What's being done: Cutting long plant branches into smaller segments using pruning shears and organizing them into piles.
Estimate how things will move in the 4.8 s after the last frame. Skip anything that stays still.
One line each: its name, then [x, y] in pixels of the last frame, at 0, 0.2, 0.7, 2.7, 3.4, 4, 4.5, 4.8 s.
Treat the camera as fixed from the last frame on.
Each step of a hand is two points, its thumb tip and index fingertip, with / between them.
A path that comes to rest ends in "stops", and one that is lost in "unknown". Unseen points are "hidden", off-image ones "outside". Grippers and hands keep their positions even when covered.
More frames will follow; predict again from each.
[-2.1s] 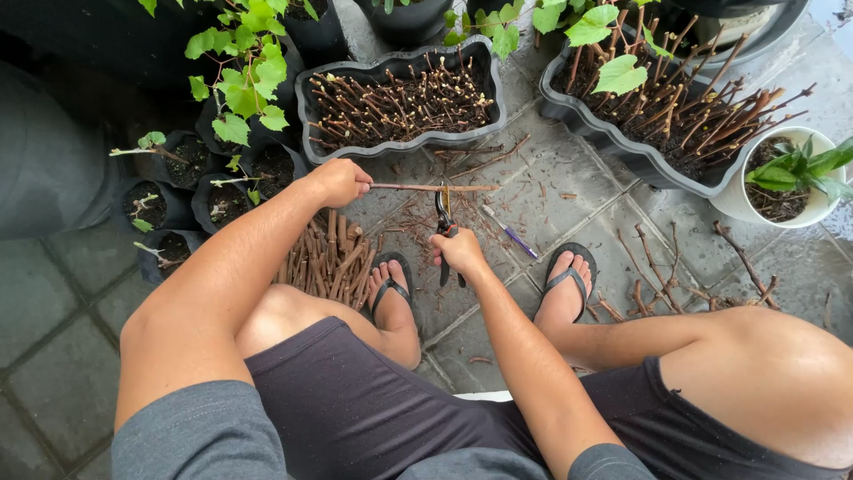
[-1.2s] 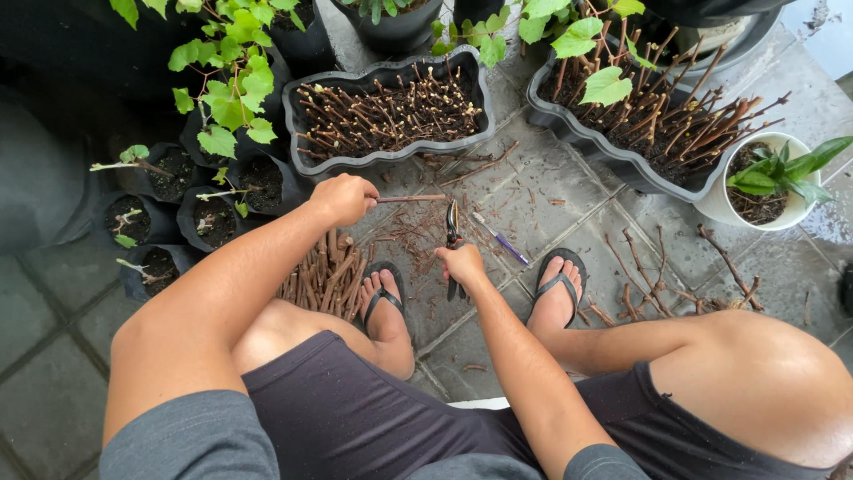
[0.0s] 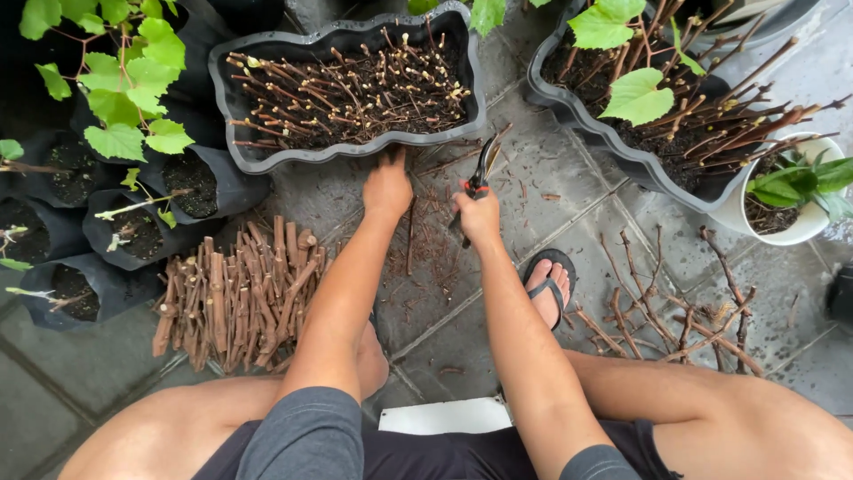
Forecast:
black and red pruning shears: [476, 187] [472, 161] [488, 131] outside [789, 375] [744, 363] [837, 381] outside
long curved brown branch: hidden hidden hidden hidden [686, 409] [681, 399] [787, 452] outside
left hand: [404, 178]/[402, 150] [405, 175]/[407, 147] [406, 171]/[410, 166] [447, 259]/[445, 258] [482, 294]/[483, 288] [514, 299]/[527, 281] [529, 293]/[532, 287] [601, 297]/[602, 284]
right hand: [454, 195]/[458, 188] [451, 170]/[453, 166] [466, 149]/[462, 145] outside [773, 379]/[776, 384] [715, 363]/[726, 368] [799, 395]/[809, 391] [835, 371]/outside

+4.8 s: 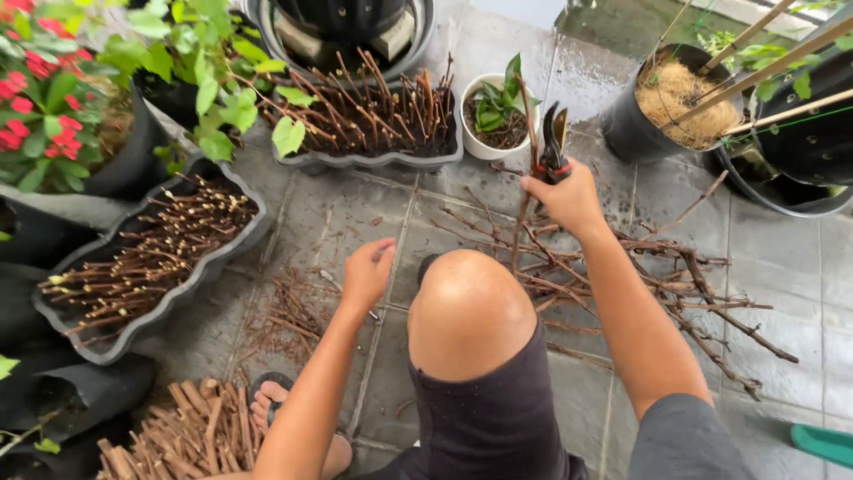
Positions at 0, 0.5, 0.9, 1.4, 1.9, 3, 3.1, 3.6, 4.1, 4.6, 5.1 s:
black and red pruning shears: [553, 157] [289, 70] outside [188, 356] [208, 324] [231, 320] [235, 320] [262, 288] [292, 244] [321, 226] [340, 216]
long curved brown branch: [532, 167] [210, 72] outside outside outside outside outside outside outside outside [106, 288]
left hand: [392, 249]/[394, 241] [318, 191]/[321, 181] outside outside outside outside outside outside/[10, 209] [35, 238]/[58, 220] [69, 249]/[112, 270] [134, 305]/[119, 275]
right hand: [518, 187]/[536, 181] [243, 130]/[273, 114] outside [182, 383]/[169, 394] [187, 350]/[203, 357] [214, 348]/[244, 355] [217, 351]/[246, 353] [222, 313]/[232, 309] [246, 264]/[255, 251] [278, 233]/[285, 225] [300, 213]/[308, 214]

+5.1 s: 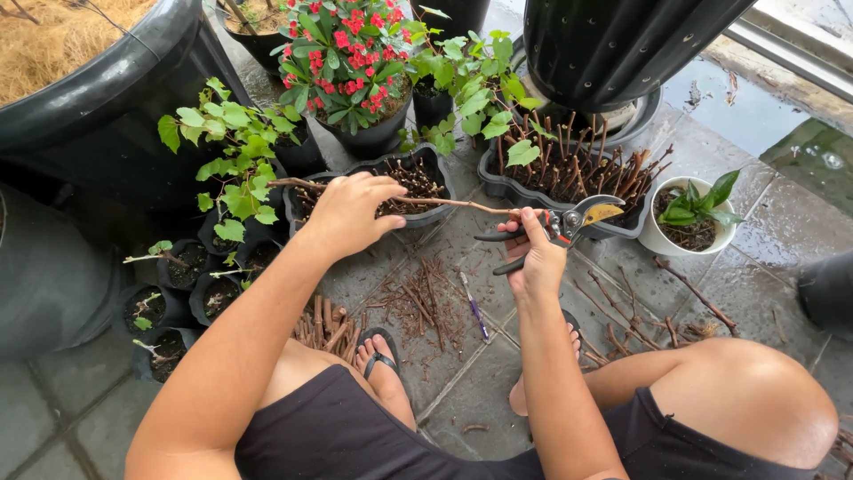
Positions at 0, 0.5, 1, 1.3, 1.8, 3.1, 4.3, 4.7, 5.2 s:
black and red pruning shears: [557, 225] [561, 224] [560, 218] [518, 226] [493, 231] [475, 241] [470, 241] [454, 251] [444, 257]
long curved brown branch: [397, 197] [390, 207] [391, 198] [387, 195] [357, 153] [352, 145] [386, 191] [395, 207] [405, 215]
left hand: [401, 218]/[403, 194] [380, 209]/[382, 204] [374, 200]/[378, 194] [369, 197]/[373, 191] [360, 155]/[361, 148] [343, 136]/[351, 123] [370, 203]/[382, 203] [383, 213]/[392, 219] [397, 223]/[403, 226]
right hand: [528, 209]/[531, 213] [538, 206]/[538, 210] [543, 206]/[536, 203] [498, 220]/[498, 218] [464, 235]/[469, 228] [432, 261]/[442, 241] [448, 254]/[456, 248] [437, 262]/[443, 265] [429, 266]/[435, 272]

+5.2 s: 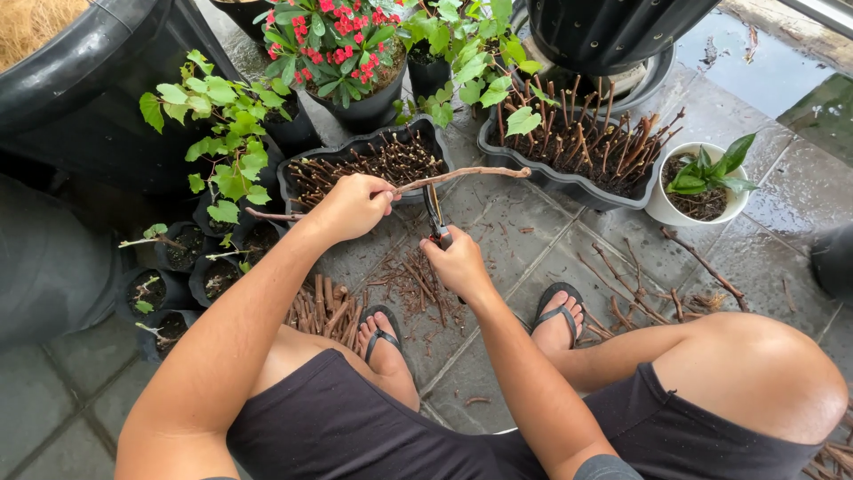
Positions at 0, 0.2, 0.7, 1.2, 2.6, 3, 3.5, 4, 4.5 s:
black and red pruning shears: [440, 233] [441, 232] [451, 241] [453, 271] [421, 254] [419, 257] [428, 270] [432, 274] [442, 263]
long curved brown branch: [397, 191] [398, 193] [392, 218] [389, 252] [387, 221] [387, 225] [391, 244] [393, 253] [383, 267]
left hand: [388, 200]/[395, 202] [392, 202]/[399, 201] [366, 229]/[369, 203] [367, 253]/[364, 253] [382, 218]/[387, 233] [384, 222]/[387, 236] [390, 250]/[388, 255] [384, 251]/[380, 253] [377, 257]/[369, 255]
right hand: [424, 244]/[431, 249] [426, 244]/[432, 250] [437, 254]/[445, 265] [437, 286]/[443, 296] [405, 267]/[414, 279] [403, 271]/[413, 284] [413, 285]/[422, 297] [414, 290]/[427, 300] [425, 273]/[426, 274]

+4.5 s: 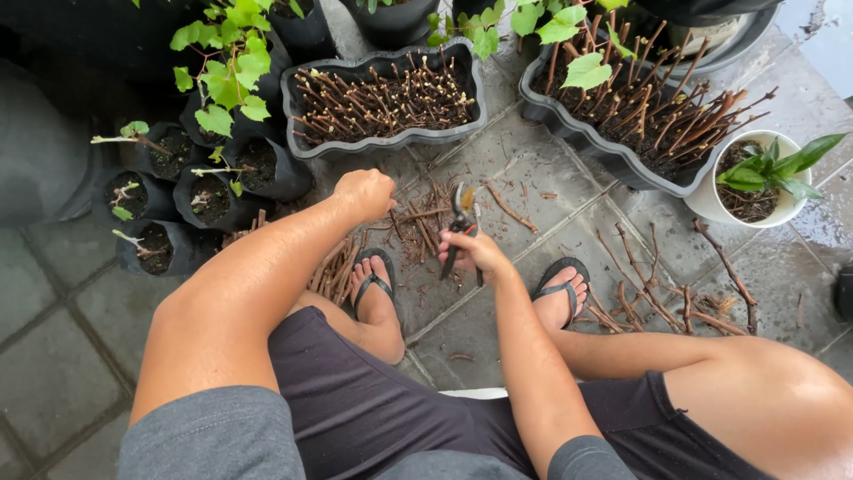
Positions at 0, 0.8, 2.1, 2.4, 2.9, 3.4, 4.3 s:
black and red pruning shears: [461, 227] [519, 204] [442, 233] [461, 211] [662, 186] [784, 311] [720, 339]
left hand: [390, 207]/[382, 204] [408, 215]/[409, 232] [419, 230]/[414, 229] [414, 223]/[410, 222] [438, 224]/[434, 220] [429, 231]/[431, 222] [434, 240]/[438, 229]
right hand: [440, 236]/[440, 235] [509, 212]/[517, 215] [434, 253]/[440, 244] [459, 226]/[463, 220] [674, 204]/[676, 190] [762, 318]/[769, 319] [712, 355]/[721, 350]

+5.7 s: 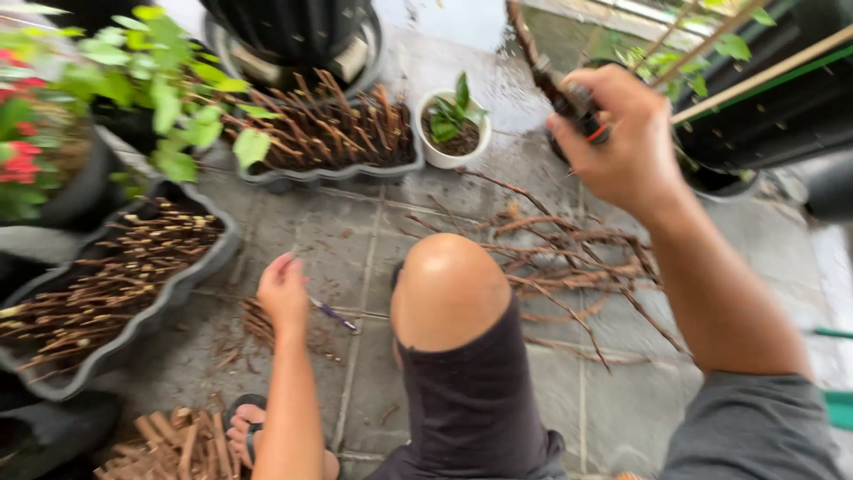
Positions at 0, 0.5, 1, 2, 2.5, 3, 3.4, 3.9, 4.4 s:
black and red pruning shears: [584, 113] outside outside [181, 306] [232, 229] [225, 285] [204, 266] [187, 279] [196, 277]
long knobby brown branch: [540, 73] [253, 28] outside outside outside outside [55, 177] [122, 195] [1, 237]
left hand: [297, 265]/[289, 256] [313, 241]/[286, 205] [32, 238]/[8, 213] outside outside [53, 230]/[59, 216] outside/[89, 251] [32, 300]/[28, 284] [48, 272]/[31, 255]
right hand: [555, 120]/[564, 95] [216, 14]/outside outside [163, 338]/[163, 331] [184, 259]/[185, 239] [186, 319]/[191, 290] [184, 310]/[187, 288] [173, 323]/[174, 302] [170, 323]/[168, 290]

